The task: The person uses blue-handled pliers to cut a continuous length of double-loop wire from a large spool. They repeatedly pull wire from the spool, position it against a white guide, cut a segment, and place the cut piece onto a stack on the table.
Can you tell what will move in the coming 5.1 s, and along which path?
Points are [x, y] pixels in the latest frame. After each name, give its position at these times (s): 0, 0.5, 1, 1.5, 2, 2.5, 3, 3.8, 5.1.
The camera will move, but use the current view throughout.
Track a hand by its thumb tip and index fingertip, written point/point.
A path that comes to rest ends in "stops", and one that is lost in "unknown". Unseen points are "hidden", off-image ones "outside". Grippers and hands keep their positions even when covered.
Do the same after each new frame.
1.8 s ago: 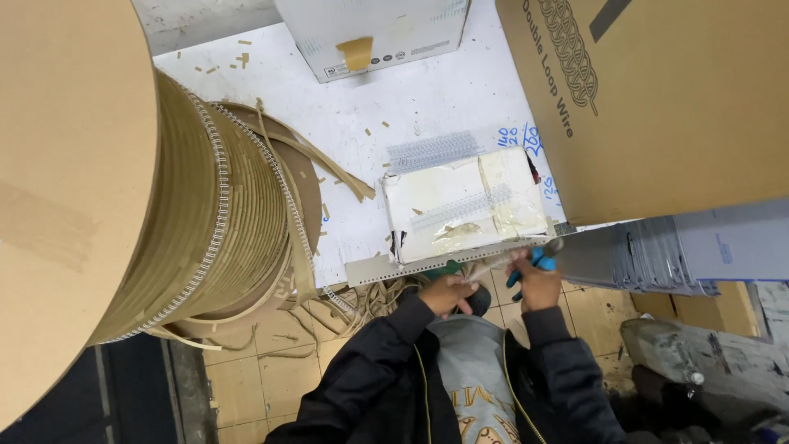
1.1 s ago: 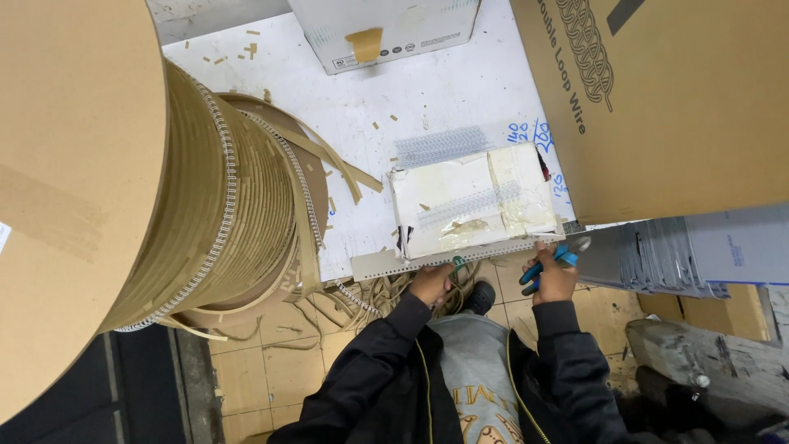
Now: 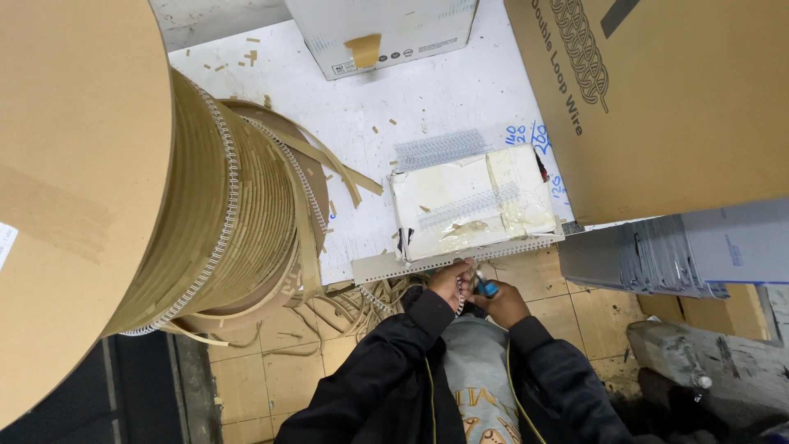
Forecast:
blue-handled pliers: [486, 287] [541, 258] [529, 235] [487, 282] [548, 264] [543, 265] [555, 260] [551, 263] [468, 280]
continuous double-loop wire strand: [460, 294] [463, 293] [428, 293] [466, 297] [500, 273] [452, 282] [462, 280] [455, 265] [439, 278]
cut wire segment: hidden [501, 250] [465, 220] [469, 213] hidden hidden hidden hidden hidden
left hand: [474, 261]/[467, 267] [471, 258]/[473, 258] [428, 242]/[429, 226] [468, 254]/[484, 293] [492, 283]/[491, 281] [415, 305]/[407, 291] [447, 302]/[438, 291] [454, 266]/[447, 277] [452, 262]/[448, 290]
right hand: [469, 300]/[480, 298] [534, 236]/[530, 246] [514, 223]/[501, 220] [456, 295]/[460, 296] [530, 252]/[533, 257] [520, 250]/[526, 255] [534, 244]/[538, 248] [529, 245]/[537, 250] [463, 289]/[466, 280]

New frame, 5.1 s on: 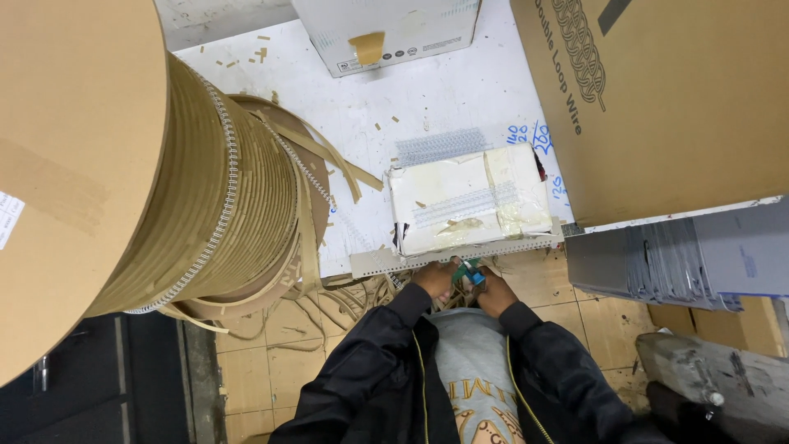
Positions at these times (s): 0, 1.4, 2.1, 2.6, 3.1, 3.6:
blue-handled pliers: [473, 276] [554, 257] [558, 260] [571, 259] [528, 231] [528, 219]
continuous double-loop wire strand: [444, 271] [371, 297] stops
bunch of cut wire segments: [465, 203] [465, 203] [465, 203] [465, 203] [465, 203] [474, 189]
cut wire segment: hidden [503, 247] [509, 249] [505, 261] [468, 219] hidden
left hand: [457, 257]/[452, 285] [473, 254]/[479, 256] [476, 254]/[481, 256] [463, 271]/[469, 262] [445, 239]/[439, 213] [454, 201]/[458, 188]
right hand: [468, 285]/[471, 277] [537, 241]/[534, 245] [554, 236]/[546, 245] [545, 244]/[551, 247] [513, 223]/[502, 217] [513, 209]/[500, 206]

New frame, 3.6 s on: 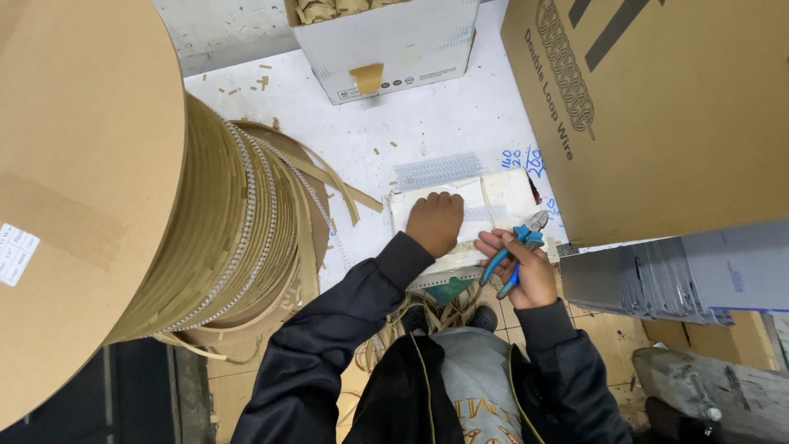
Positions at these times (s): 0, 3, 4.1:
blue-handled pliers: [519, 243] [531, 253] [550, 287]
continuous double-loop wire strand: [341, 257] outside [471, 298]
large cardboard wire spool: [173, 203] [85, 255] [146, 219]
bunch of cut wire segments: [466, 213] [421, 182] [421, 182]
left hand: [447, 226]/[451, 213] outside [453, 313]/[447, 331]
right hand: [504, 234]/[492, 230] [505, 258]/[504, 259] [528, 273]/[531, 278]

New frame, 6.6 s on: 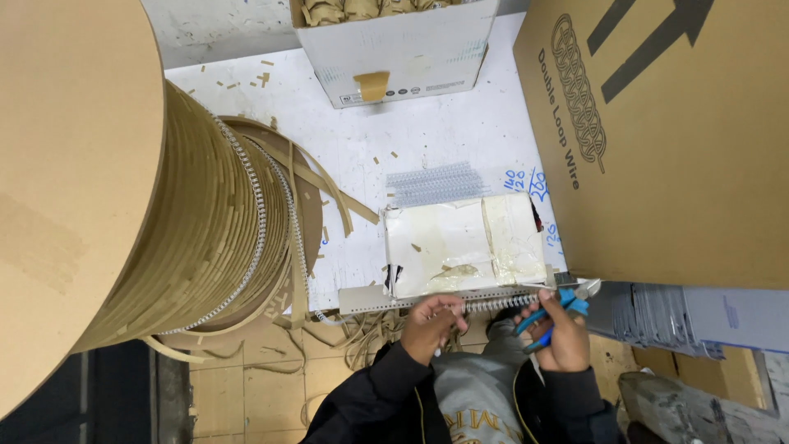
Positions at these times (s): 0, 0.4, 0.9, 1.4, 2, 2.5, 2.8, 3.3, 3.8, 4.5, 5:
blue-handled pliers: [561, 306] [506, 316] [547, 295] [553, 297] [466, 314] [476, 319] [538, 298] [544, 299] [561, 298] [522, 245] [532, 307]
continuous double-loop wire strand: [438, 345] [472, 321] [467, 305] [451, 296] [442, 334] [448, 331] [457, 333] [456, 330] [444, 343] [436, 305] [491, 312]
cut wire segment: [499, 303] [459, 230] [459, 230] [459, 230] [459, 230] [459, 230] [459, 230] [459, 230] [459, 230] [459, 230] hidden
cut wire segment: hidden hidden hidden hidden hidden hidden [494, 288] [498, 287] [501, 303] [464, 238] [469, 237]
left hand: [457, 306]/[463, 305] [471, 296]/[481, 329] [452, 330]/[444, 340] [444, 297]/[438, 317] [449, 298]/[456, 308] [461, 290]/[459, 303] [460, 293]/[457, 296] [461, 292]/[461, 295] [465, 309]/[467, 304] [430, 268]/[430, 249] [483, 314]/[485, 326]
right hand: [542, 292]/[542, 302] [476, 332]/[483, 333] [527, 283]/[531, 286] [531, 282]/[536, 289] [464, 324]/[463, 316] [460, 326]/[471, 329] [538, 278]/[528, 289] [538, 276]/[535, 287] [540, 283]/[542, 288] [506, 236]/[492, 229] [504, 298]/[509, 299]

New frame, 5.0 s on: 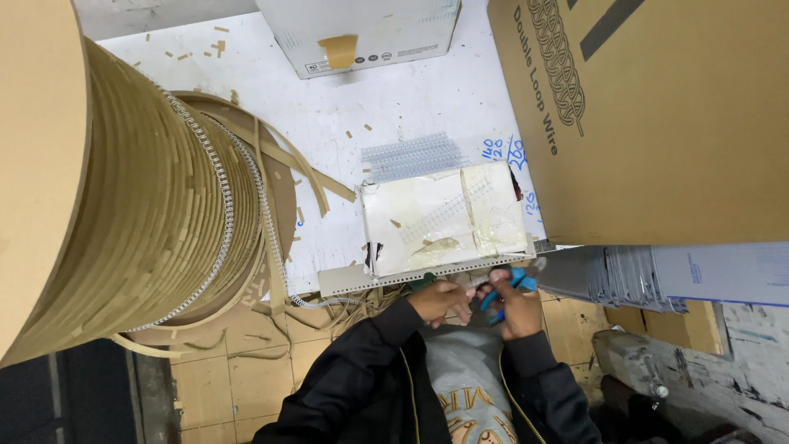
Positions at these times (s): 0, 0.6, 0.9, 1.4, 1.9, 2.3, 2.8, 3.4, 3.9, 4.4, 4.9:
blue-handled pliers: [517, 282] [544, 266] [534, 276] [455, 287] [453, 291] [516, 282] [530, 276] [546, 253] [512, 228] [501, 288] [543, 275]
continuous double-loop wire strand: [477, 290] [450, 275] [440, 273] [435, 317] [434, 315] [439, 314] [442, 311] [428, 308] [427, 305] [472, 290] [457, 288]
cut wire segment: hidden hidden hidden hidden hidden [477, 266] [482, 267] [479, 255] [451, 224] [452, 222] hidden
left hand: [469, 292]/[472, 303] [441, 286]/[441, 302] [440, 274]/[440, 293] [436, 278]/[445, 283] [446, 275]/[447, 282] [450, 275]/[441, 283] [448, 273]/[448, 276] [437, 278]/[443, 267] [416, 252]/[422, 243] [476, 284]/[480, 301] [444, 303]/[441, 310]
right hand: [490, 275]/[494, 276] [522, 255]/[527, 261] [518, 260]/[511, 279] [448, 296]/[452, 289] [449, 300]/[455, 303] [500, 266]/[495, 278] [518, 254]/[517, 264] [524, 239]/[518, 241] [492, 220]/[478, 217] [479, 289]/[481, 292] [523, 260]/[528, 266]

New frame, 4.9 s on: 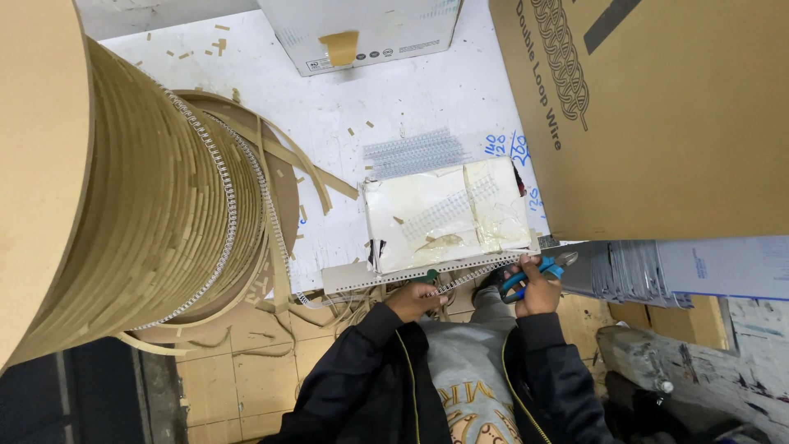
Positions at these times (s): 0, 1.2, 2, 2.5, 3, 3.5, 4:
blue-handled pliers: [542, 269] [528, 270] [454, 284] [498, 279] [531, 269] [512, 222] [491, 251]
continuous double-loop wire strand: [456, 282] [447, 272] [432, 308] [445, 311] [442, 311] [426, 288] [431, 301]
cut wire segment: hidden hidden hidden [478, 261] [482, 269] [451, 225] [452, 208]
left hand: [443, 298]/[440, 305] [437, 290]/[433, 301] [440, 274]/[447, 284] [453, 268]/[448, 275] [450, 274]/[453, 273] [428, 240]/[431, 233] [429, 243]/[450, 249]
right hand: [522, 255]/[527, 260] [513, 253]/[514, 258] [450, 289]/[452, 289] [475, 278]/[477, 290] [515, 255]/[513, 263] [493, 215]/[487, 208] [459, 265]/[459, 253]

